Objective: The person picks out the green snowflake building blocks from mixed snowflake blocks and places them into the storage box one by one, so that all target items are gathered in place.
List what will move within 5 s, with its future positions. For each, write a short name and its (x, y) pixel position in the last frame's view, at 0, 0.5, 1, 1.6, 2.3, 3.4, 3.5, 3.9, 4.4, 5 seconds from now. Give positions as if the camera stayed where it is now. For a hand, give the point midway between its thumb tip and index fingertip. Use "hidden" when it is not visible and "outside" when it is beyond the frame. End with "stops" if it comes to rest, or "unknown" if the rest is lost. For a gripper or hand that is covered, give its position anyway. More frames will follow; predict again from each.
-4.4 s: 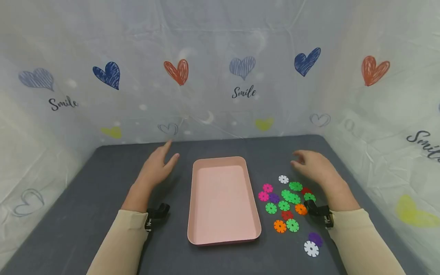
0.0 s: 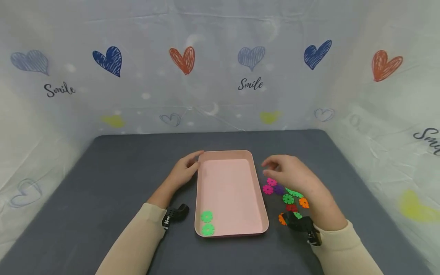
green snowflake block: (289, 199) (292, 200) (256, 194) (212, 186) (207, 205) stops
green snowflake block: (294, 192) (294, 192) (294, 192) (294, 192) (294, 192) (304, 182) (303, 179) (287, 171) (292, 161) (209, 171)
right hand: (260, 174) (286, 199) (283, 191) (212, 186) (209, 203) (300, 179) (300, 176) (288, 168) (287, 163) (208, 169)

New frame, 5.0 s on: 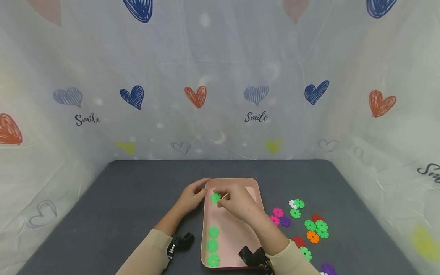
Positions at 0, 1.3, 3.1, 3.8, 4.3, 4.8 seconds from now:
green snowflake block: (216, 199) (213, 222) stops
green snowflake block: (295, 213) (295, 213) (295, 213) (278, 201) (234, 250) (227, 260)
right hand: (215, 196) (298, 196) unknown

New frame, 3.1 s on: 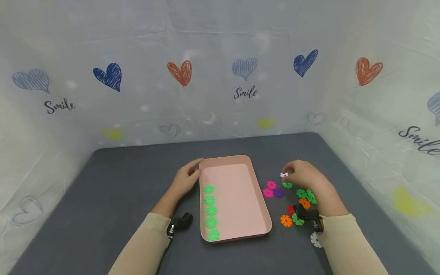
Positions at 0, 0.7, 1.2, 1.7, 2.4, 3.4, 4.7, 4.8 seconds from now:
green snowflake block: (287, 184) (271, 175) (232, 223) (226, 233) stops
green snowflake block: (302, 193) (302, 193) (302, 193) (302, 193) (302, 195) (234, 200) (224, 215) (224, 215)

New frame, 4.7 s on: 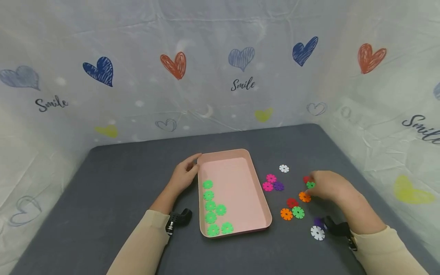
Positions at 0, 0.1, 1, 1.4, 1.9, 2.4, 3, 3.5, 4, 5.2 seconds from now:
green snowflake block: (311, 185) (312, 187) (305, 186) (284, 171) (229, 204) (220, 204) stops
green snowflake block: (313, 192) (313, 192) (313, 192) (313, 192) (313, 192) (313, 192) (313, 192) (313, 192) (310, 186) (221, 192)

